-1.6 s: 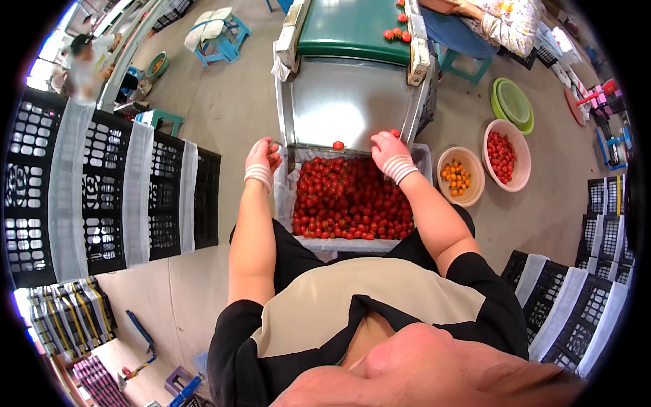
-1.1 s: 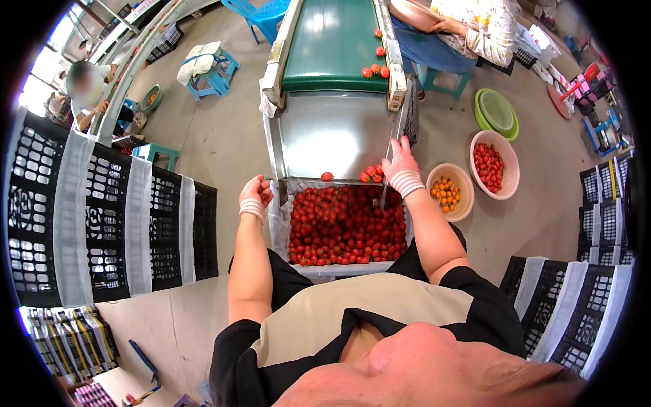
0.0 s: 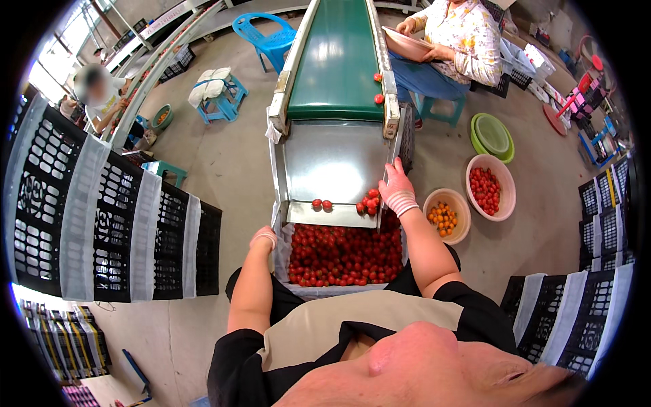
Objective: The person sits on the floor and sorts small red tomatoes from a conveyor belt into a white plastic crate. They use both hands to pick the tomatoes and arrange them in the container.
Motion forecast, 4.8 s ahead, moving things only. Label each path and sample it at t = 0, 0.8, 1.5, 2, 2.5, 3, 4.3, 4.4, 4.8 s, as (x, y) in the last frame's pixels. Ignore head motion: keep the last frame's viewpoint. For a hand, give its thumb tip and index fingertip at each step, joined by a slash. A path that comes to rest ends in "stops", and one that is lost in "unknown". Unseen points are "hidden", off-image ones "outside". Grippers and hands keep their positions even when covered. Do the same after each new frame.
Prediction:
left hand: (271, 239)/(272, 234) (279, 241)/(275, 237) (277, 239)/(274, 236) (260, 216)/(262, 216) (263, 202)/(266, 200) (269, 221)/(271, 224) (282, 254)/(273, 259) (285, 265)/(275, 270) (280, 268)/(274, 264)
right hand: (383, 182)/(389, 166) (383, 181)/(388, 167) (380, 183)/(384, 168) (379, 184)/(382, 173) (378, 185)/(382, 171) (379, 184)/(383, 171) (402, 180)/(411, 168) (406, 193)/(414, 184) (408, 226)/(409, 220)

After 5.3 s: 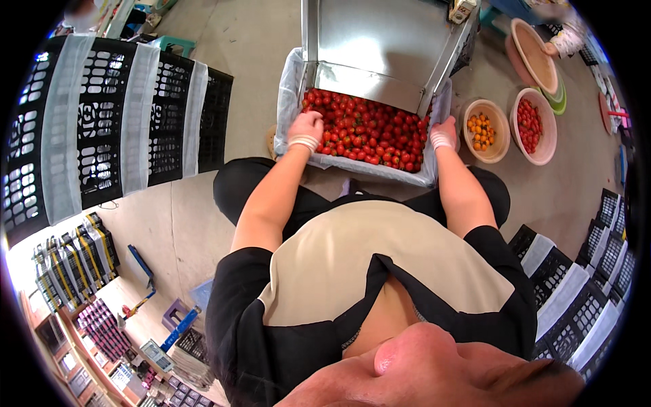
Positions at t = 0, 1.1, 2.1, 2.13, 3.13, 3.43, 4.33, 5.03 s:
small red tomato with green stem: hidden (360, 120) (337, 138) (335, 137) (354, 156) (348, 169) (405, 79) hidden
left hand: (320, 120)/(318, 116) (363, 126)/(363, 115) (343, 152)/(338, 131) (341, 150)/(337, 129) (342, 155)/(359, 143) (333, 165)/(358, 162) (290, 74)/(291, 79) (299, 98)/(294, 99)
right hand: (438, 123)/(448, 121) (442, 124)/(452, 117) (409, 145)/(405, 138) (407, 146)/(404, 138) (360, 170)/(357, 144) (356, 189)/(350, 161) (401, 88)/(398, 68) (385, 121)/(375, 111)

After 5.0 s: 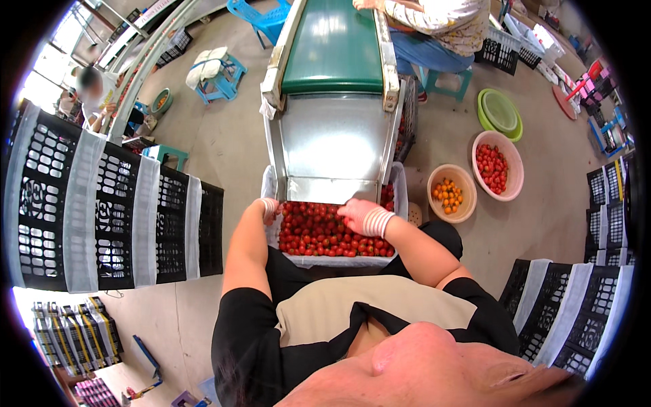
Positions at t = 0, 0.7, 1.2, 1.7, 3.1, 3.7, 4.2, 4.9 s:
metal chute gate with lever: (333, 190) (340, 172) (336, 177) stops
left hand: (282, 209)/(278, 211) (267, 163)/(272, 162) (270, 164)/(273, 164) (267, 167)/(271, 169) stops
right hand: (350, 220)/(342, 213) (384, 162)/(395, 149) (381, 170)/(388, 157) (380, 172)/(386, 159) (377, 175)/(384, 164) stops

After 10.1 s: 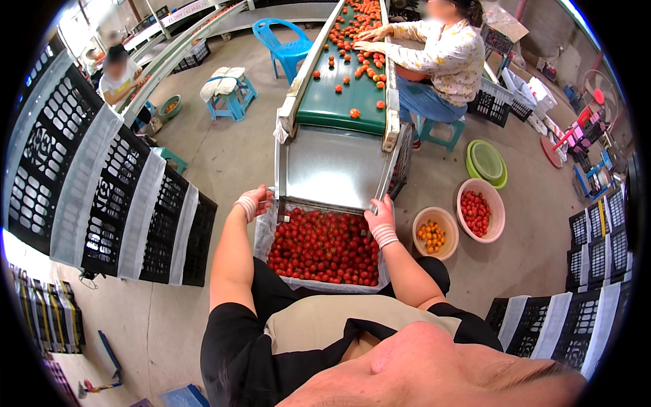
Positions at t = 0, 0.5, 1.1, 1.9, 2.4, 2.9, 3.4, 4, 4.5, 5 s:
left hand: (264, 186)/(271, 194) (264, 186)/(268, 193) (263, 186)/(266, 190) (205, 286)/(202, 286) unknown
right hand: (367, 211)/(373, 201) (367, 212)/(373, 200) (368, 210)/(374, 199) (368, 211)/(374, 200) (369, 218)/(374, 209) (365, 223)/(369, 214) stops

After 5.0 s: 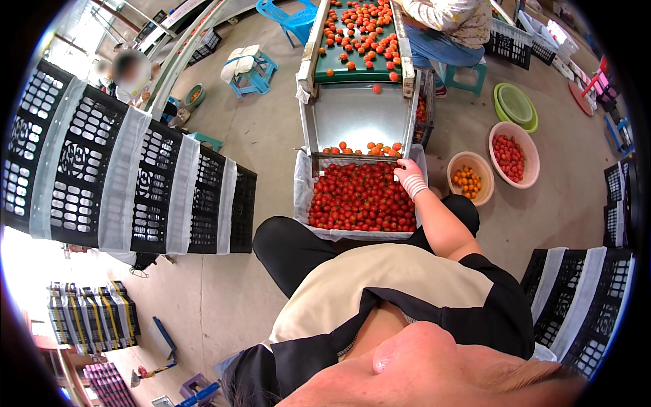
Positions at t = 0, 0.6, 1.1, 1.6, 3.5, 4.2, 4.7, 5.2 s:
metal chute gate with lever: (356, 158) (353, 159) (355, 157) (358, 162) (359, 164) (360, 168) stops
right hand: (396, 169)/(398, 161) (394, 162)/(398, 154) (397, 138)/(402, 131) (401, 136)/(405, 127) (393, 139)/(397, 130) (409, 126)/(413, 119) (401, 140)/(403, 131) (370, 172)/(367, 166)

